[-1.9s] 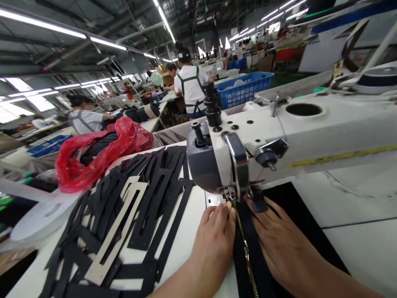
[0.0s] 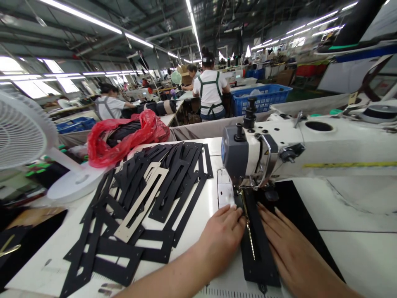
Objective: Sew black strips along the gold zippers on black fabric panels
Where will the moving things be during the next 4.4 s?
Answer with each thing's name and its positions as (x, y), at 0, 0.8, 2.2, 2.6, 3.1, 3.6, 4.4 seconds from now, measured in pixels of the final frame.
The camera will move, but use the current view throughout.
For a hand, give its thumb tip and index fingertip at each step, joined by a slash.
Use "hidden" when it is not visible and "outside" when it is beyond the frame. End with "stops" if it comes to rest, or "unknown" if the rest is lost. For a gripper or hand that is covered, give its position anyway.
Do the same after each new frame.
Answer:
black fabric panel with gold zipper and strip: (279, 232) (271, 210) (275, 207) (275, 207) (273, 201) (272, 194) (266, 193)
left hand: (241, 222)/(247, 215) (242, 204)/(244, 205) (241, 212)/(245, 209) (242, 222)/(246, 218) (243, 207)/(244, 209) (239, 204)/(243, 202) (236, 199)/(239, 202)
right hand: (266, 232)/(248, 208) (261, 213)/(243, 194) (253, 185)/(254, 190) (267, 230)/(249, 216) (264, 214)/(249, 206) (260, 200)/(247, 198) (258, 194)/(249, 196)

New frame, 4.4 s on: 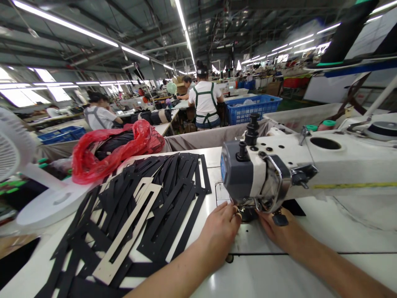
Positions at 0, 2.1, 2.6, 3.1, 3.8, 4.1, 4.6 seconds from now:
black fabric panel with gold zipper and strip: (270, 211) (298, 254) (302, 254) (300, 263) (299, 251) (297, 247) (298, 247)
left hand: (238, 219)/(241, 222) outside outside/(315, 267) (238, 229)/(242, 223) (237, 227)/(243, 221) (238, 226)/(242, 220) (240, 224)/(245, 222)

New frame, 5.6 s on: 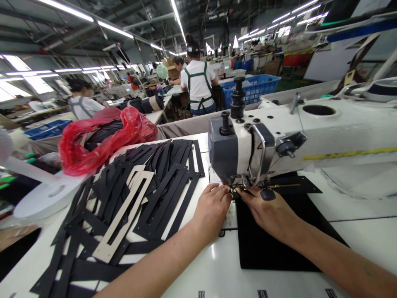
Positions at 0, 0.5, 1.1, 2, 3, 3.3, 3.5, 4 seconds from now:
black fabric panel with gold zipper and strip: (285, 214) (285, 213) (284, 213) (260, 250) (283, 251) (290, 241) (274, 240) (276, 241)
left hand: (231, 197)/(234, 198) (231, 196)/(234, 197) (231, 196)/(234, 197) (227, 224)/(234, 211) (240, 207)/(244, 211) (231, 212)/(236, 220) (231, 239)/(240, 238) (231, 219)/(234, 217)
right hand: (249, 196)/(236, 192) (246, 195)/(238, 194) (246, 195)/(237, 194) (300, 263)/(272, 240) unknown

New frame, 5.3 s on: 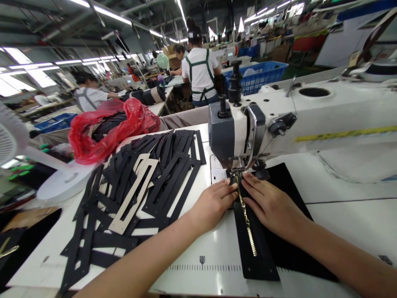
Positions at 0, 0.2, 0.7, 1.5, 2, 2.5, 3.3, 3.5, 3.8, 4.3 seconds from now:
black fabric panel with gold zipper and strip: (276, 219) (276, 219) (275, 213) (279, 210) (277, 205) (270, 192) (264, 186) (265, 187) (263, 186) (263, 183)
left hand: (235, 199)/(240, 195) (234, 200)/(239, 196) (235, 195)/(241, 192) (237, 210)/(243, 204) (235, 206)/(241, 199) (235, 193)/(239, 187) (232, 194)/(241, 185) (233, 194)/(241, 187) (234, 198)/(240, 189) (236, 192)/(232, 183)
right hand: (247, 196)/(242, 182) (246, 196)/(241, 181) (247, 191)/(240, 179) (250, 210)/(241, 196) (248, 207)/(240, 189) (245, 189)/(237, 177) (246, 176)/(241, 175) (246, 171)/(243, 176) (245, 179)/(244, 177) (246, 175)/(246, 181)

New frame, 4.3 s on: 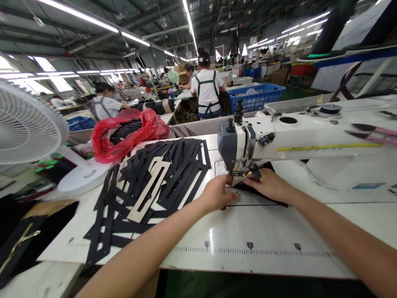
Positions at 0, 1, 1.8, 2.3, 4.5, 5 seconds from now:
black fabric panel with gold zipper and strip: (257, 185) (259, 182) (256, 178) (253, 178) (272, 198) (276, 206)
left hand: (235, 192)/(232, 185) (234, 187)/(235, 192) (232, 189)/(237, 187) (232, 187)/(235, 186) (243, 232)/(249, 226) (270, 229)/(279, 216)
right hand: (245, 178)/(244, 183) (252, 193)/(239, 189) (249, 186)/(237, 182) (248, 183)/(238, 181) unknown

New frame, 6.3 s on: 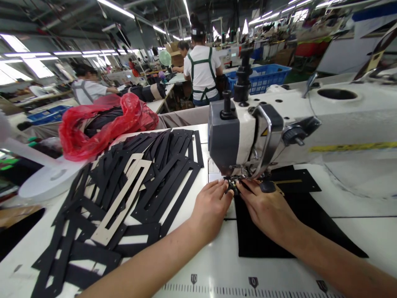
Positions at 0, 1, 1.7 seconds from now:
left hand: (231, 195)/(236, 193) (228, 187)/(233, 189) (229, 188)/(234, 189)

